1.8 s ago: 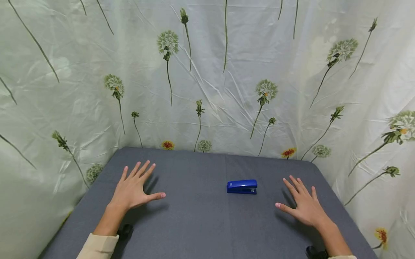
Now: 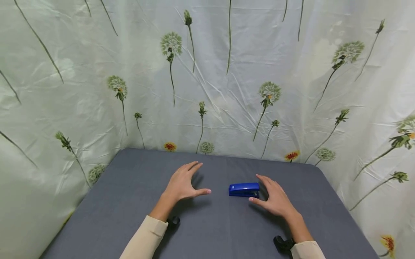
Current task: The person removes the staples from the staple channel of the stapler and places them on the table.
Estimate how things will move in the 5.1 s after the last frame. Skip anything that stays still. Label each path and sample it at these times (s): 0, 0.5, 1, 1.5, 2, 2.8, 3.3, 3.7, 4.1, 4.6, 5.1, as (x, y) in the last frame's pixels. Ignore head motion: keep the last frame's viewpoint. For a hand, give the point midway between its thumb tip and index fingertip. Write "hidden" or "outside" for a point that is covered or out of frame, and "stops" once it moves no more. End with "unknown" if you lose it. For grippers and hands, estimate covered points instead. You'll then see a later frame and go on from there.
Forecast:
blue stapler: (244, 190) (244, 190) (246, 189) (248, 189) (248, 187) (241, 190) (237, 190) (235, 190) stops
left hand: (204, 178) (226, 180) (242, 185) (248, 189) (248, 187) (236, 182) (230, 182) (225, 184) (220, 185) (215, 186) (220, 185)

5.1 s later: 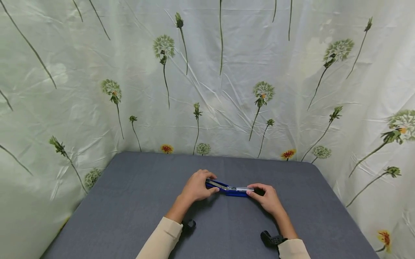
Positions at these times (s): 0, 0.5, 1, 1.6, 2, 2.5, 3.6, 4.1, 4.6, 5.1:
blue stapler: (229, 191) (231, 191) (236, 193) (237, 194) (238, 194) (238, 194) (239, 194) (238, 193) (232, 192) (231, 191)
silver strip of staples: (241, 189) (241, 189) (241, 189) (241, 189) (241, 189) (242, 188) (242, 188) (241, 187) (234, 183) (223, 181)
left hand: (216, 185) (226, 182) (234, 189) (234, 193) (235, 193) (237, 191) (240, 190) (238, 188) (231, 185) (220, 183)

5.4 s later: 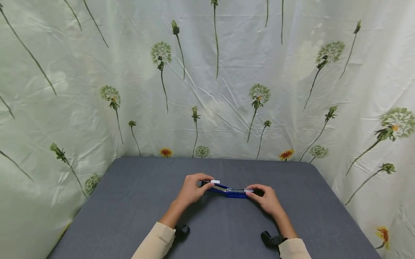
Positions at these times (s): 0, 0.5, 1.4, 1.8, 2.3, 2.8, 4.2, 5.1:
silver strip of staples: (215, 181) (202, 179) (192, 188) (192, 191) (192, 192) (192, 192) hidden (191, 193)
left hand: (212, 184) (199, 180) (189, 190) (189, 193) (189, 194) (188, 194) (211, 182) (229, 187)

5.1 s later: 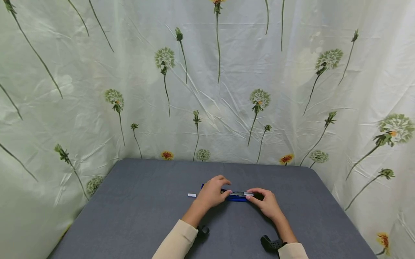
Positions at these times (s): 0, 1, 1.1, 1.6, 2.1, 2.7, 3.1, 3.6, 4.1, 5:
blue stapler: (233, 196) (213, 190) (213, 190) (214, 191) (214, 191) (214, 191) (212, 190) (235, 197) (231, 196) (228, 195)
silver strip of staples: (248, 194) (248, 194) (248, 194) (249, 194) (250, 194) (250, 193) (247, 190) (241, 187) (231, 183) (206, 179)
left hand: (230, 190) (242, 198) (243, 198) (244, 196) (246, 194) (247, 193) (244, 190) (237, 188) (228, 184) (202, 180)

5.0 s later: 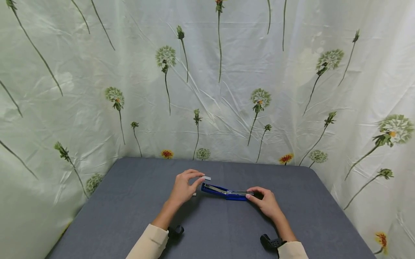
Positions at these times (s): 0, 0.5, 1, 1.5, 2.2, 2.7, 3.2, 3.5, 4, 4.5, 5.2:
silver strip of staples: (207, 178) (194, 181) (186, 184) (183, 186) (183, 191) stops
left hand: (203, 179) (189, 182) (181, 185) (178, 188) (177, 192) (177, 194) (177, 194) (176, 194) (177, 194) (192, 185) (222, 180)

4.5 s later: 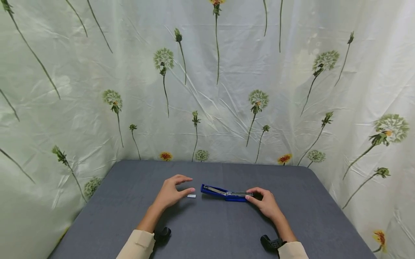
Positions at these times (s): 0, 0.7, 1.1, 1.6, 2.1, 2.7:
blue stapler: (228, 196) (228, 196) (230, 196) (239, 199) (213, 191) (238, 197)
left hand: (191, 186) (221, 182) (234, 184) (243, 193) (245, 194) (240, 193)

